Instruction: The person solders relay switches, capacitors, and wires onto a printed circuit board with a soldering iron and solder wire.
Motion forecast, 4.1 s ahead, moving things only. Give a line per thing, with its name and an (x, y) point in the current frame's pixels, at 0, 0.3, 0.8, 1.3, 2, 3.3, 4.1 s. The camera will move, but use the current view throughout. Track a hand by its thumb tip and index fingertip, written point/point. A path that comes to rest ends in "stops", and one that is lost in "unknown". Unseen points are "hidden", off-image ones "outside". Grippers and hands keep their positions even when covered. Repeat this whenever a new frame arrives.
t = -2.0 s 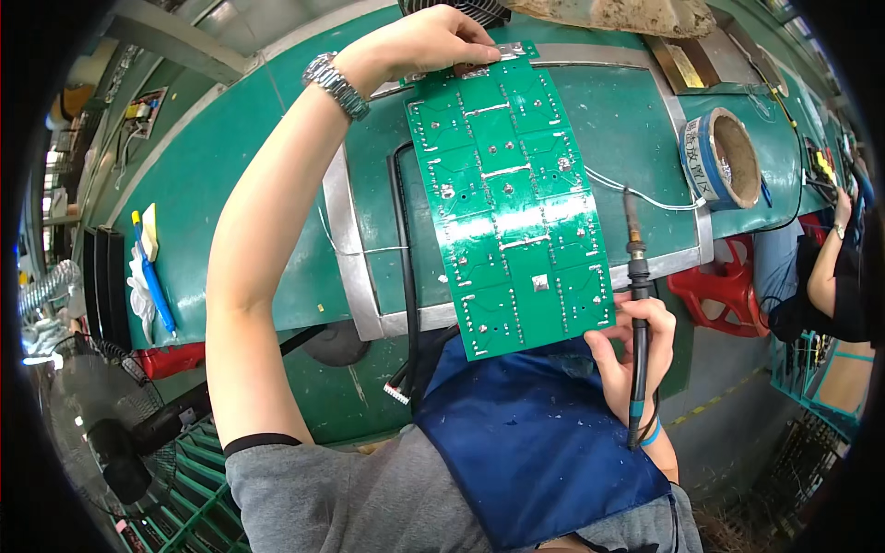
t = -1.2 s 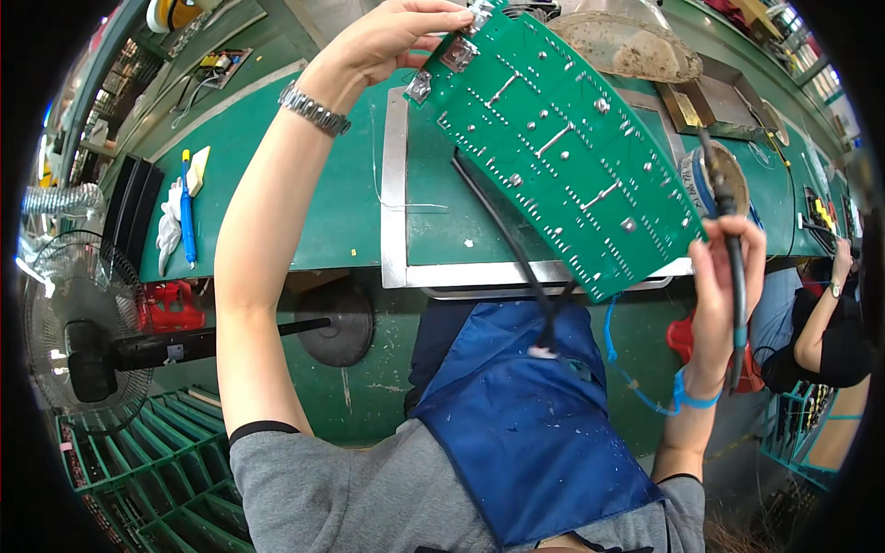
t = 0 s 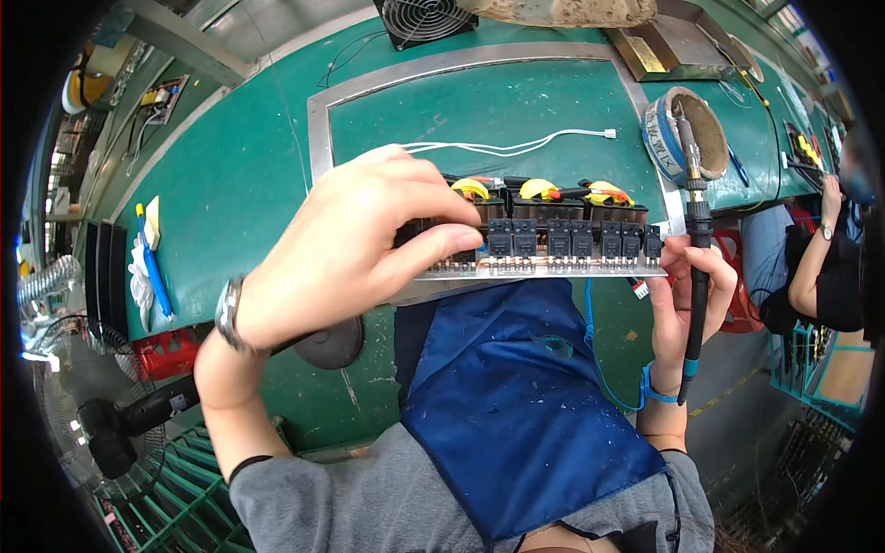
green circuit board with transformers and cables: (532, 238) (506, 242) (498, 246) (489, 242) (478, 244) (510, 182) (479, 162)
black soldering iron: (698, 249) (701, 238) (702, 246) (699, 243) (702, 236) (708, 239) (761, 236)
left hand: (446, 227)/(455, 192) (472, 224)/(456, 212) (473, 197)/(474, 198) (466, 178)/(474, 190) (456, 174)/(466, 195) (286, 201)/(288, 191) (639, 221)/(635, 216)
right hand: (642, 278)/(690, 249) (646, 277)/(694, 247) (654, 284)/(696, 249) (661, 280)/(697, 240) (668, 278)/(703, 238) (666, 244)/(698, 217) (759, 254)/(759, 221)

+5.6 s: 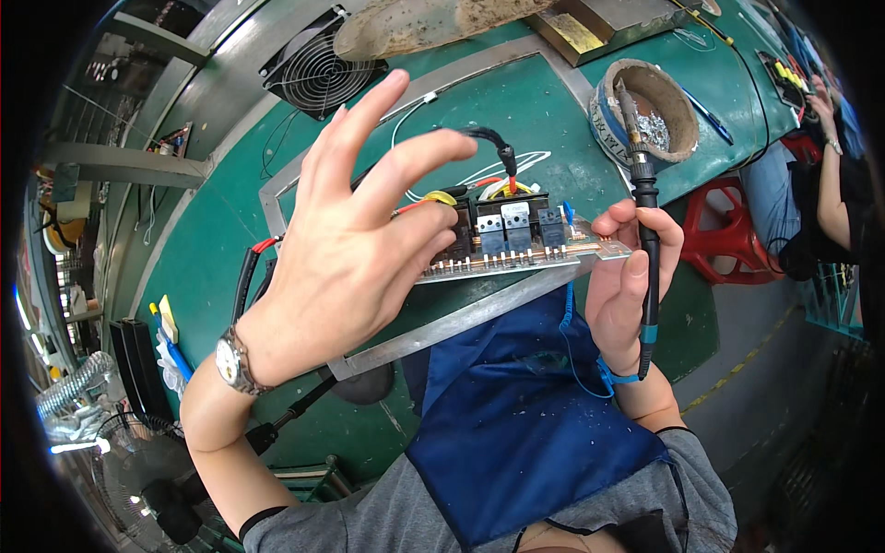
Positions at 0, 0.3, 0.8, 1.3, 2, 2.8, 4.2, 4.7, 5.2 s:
green circuit board with transformers and cables: (463, 238) (475, 247) (474, 240) (430, 242) (446, 274) (473, 265) (470, 230) (458, 240) (213, 259)
black soldering iron: (646, 214) (648, 216) (649, 211) (653, 205) (661, 233) (667, 231) (654, 153) (649, 159) (614, 197)
left hand: (420, 235)/(437, 220) (429, 240)/(445, 230) (423, 234)/(434, 219) (278, 234)/(304, 217) (280, 261)/(310, 240) (382, 230)/(423, 206) (411, 235)/(425, 207) (411, 248)/(420, 211) (163, 317)/(192, 273)
right hand: (642, 263)/(638, 207) (649, 268)/(645, 213) (650, 259)/(649, 206) (657, 255)/(656, 204) (660, 293)/(664, 243) (665, 295)/(672, 244) (650, 168)/(648, 137) (641, 169)/(644, 136) (611, 227)/(599, 191)

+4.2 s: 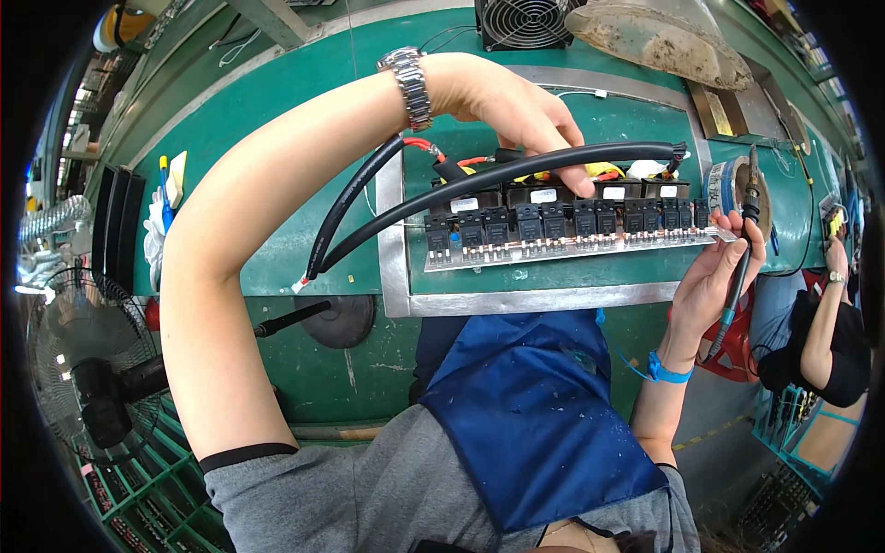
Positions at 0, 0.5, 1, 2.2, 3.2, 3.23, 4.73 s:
green circuit board with transformers and cables: (564, 221) (552, 225) (354, 99) outside outside stops
black soldering iron: (748, 235) (745, 238) (718, 251) (696, 257) (688, 258) stops
left hand: (587, 201)/(565, 181) (578, 212)/(563, 182) (272, 124)/(328, 101) outside outside outside outside
right hand: (743, 244)/(747, 221) (739, 241)/(746, 220) (711, 273)/(708, 242) (681, 296)/(682, 271) stops

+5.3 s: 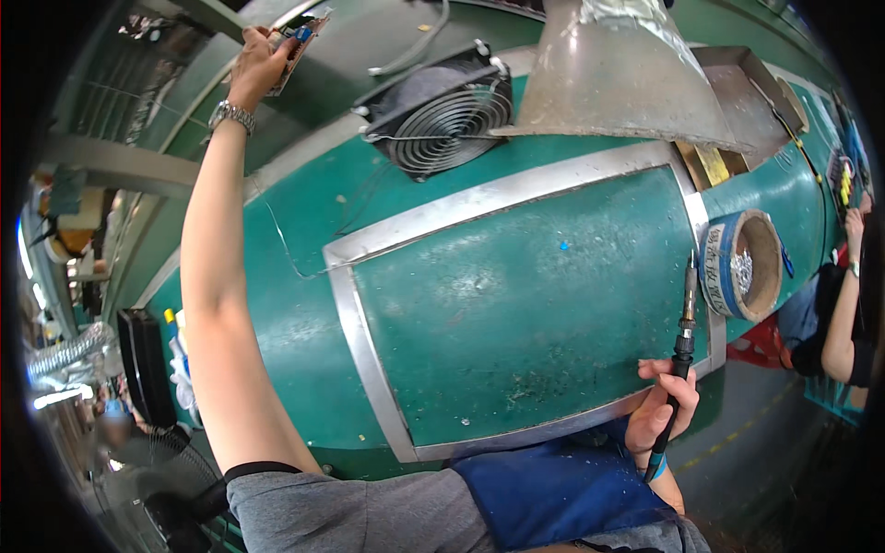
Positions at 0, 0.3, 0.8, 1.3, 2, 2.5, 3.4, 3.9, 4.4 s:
green circuit board with transformers and cables: (293, 48) (230, 77) (172, 224) (469, 401) (481, 331) (527, 367) (531, 349) stops
black soldering iron: (682, 359) (683, 361) (676, 367) (677, 409) (627, 375) (662, 402) (770, 347) (737, 355) (555, 302)
thin silver solder wire: (286, 249) (286, 249) (286, 249) (286, 249) (286, 249) hidden hidden (313, 210) (327, 266)
left hand: (292, 38)/(261, 36) (189, 73)/(187, 70) (55, 325)/(62, 300) (196, 451)/(219, 406) (285, 243)/(358, 225) (424, 238)/(444, 252) (329, 400)/(326, 399) (401, 311)/(398, 296) (405, 328)/(401, 316)
right hand: (663, 414)/(666, 375) (666, 409)/(664, 372) (662, 400)/(661, 366) (644, 441)/(662, 406) (582, 401)/(615, 376) (619, 430)/(645, 409) (777, 356)/(780, 329) (770, 384)/(764, 332) (570, 291)/(559, 277)

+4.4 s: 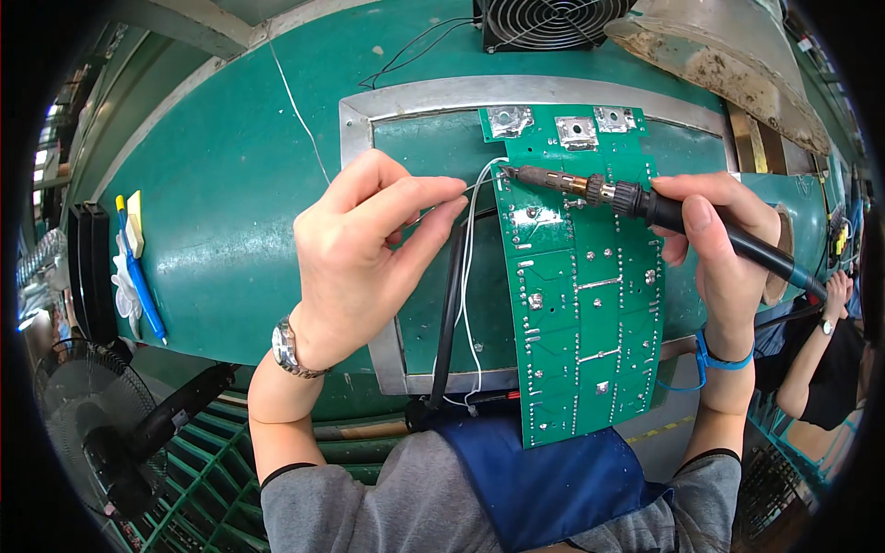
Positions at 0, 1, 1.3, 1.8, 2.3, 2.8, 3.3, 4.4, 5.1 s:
black soldering iron: (657, 210) (669, 259) (650, 266) (672, 292) (653, 300) (646, 323) (661, 343) (659, 375) (654, 398)
thin silver solder wire: (315, 149) (330, 156) (335, 157) (337, 172) (334, 186) (352, 199) (340, 247) (356, 289) (372, 324)
left hand: (445, 208)/(452, 187) (449, 219)/(461, 204) (464, 237)/(471, 216) (449, 245)/(468, 230) (465, 256)/(486, 238) (477, 285)/(498, 268) (464, 312)/(481, 296) (482, 347)/(502, 333) (483, 373)/(500, 363)
right hand: (684, 201)/(662, 186) (709, 259)/(687, 233) (675, 275)/(664, 244) (708, 297)/(690, 268) (670, 305)/(665, 278) (671, 331)/(665, 302) (691, 353)/(682, 323) (682, 388)/(674, 357) (681, 413)/(675, 384)

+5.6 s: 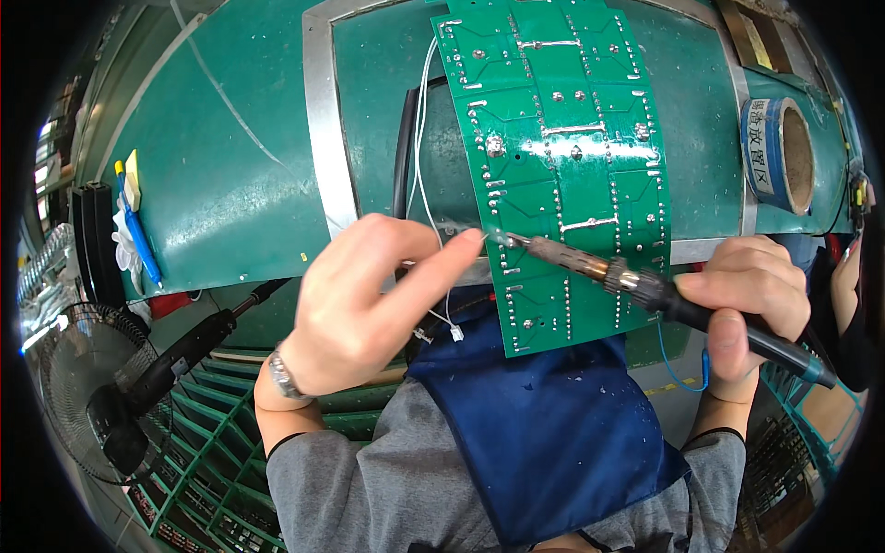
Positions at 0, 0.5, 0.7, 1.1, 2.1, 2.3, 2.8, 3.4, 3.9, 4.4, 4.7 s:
black soldering iron: (664, 296) (645, 313) (643, 319) (654, 337) (639, 365) (652, 382) (642, 383) (661, 175) (602, 112) (617, 145) (597, 157)
thin silver solder wire: (277, 163) (284, 216) (297, 208) (291, 227) (311, 240) (297, 275) (298, 251) (258, 67) (260, 53) (255, 64) (260, 68)
left hand: (426, 285)/(456, 243) (451, 294)/(450, 272) (460, 279)/(471, 262) (447, 310)/(469, 291) (446, 350)/(484, 314) (445, 367)/(480, 341) (433, 346)/(472, 321) (397, 79)/(403, 57) (402, 76)/(416, 39) (402, 92)/(413, 66) (420, 102)/(429, 73)
right hand: (699, 323)/(686, 281) (672, 330)/(663, 301) (669, 331)/(662, 303) (680, 351)/(673, 318) (671, 391)/(661, 357) (672, 393)/(666, 364) (678, 419)/(664, 385) (680, 205)/(681, 148) (616, 136)/(616, 83) (644, 177)/(639, 126) (617, 191)/(621, 138)

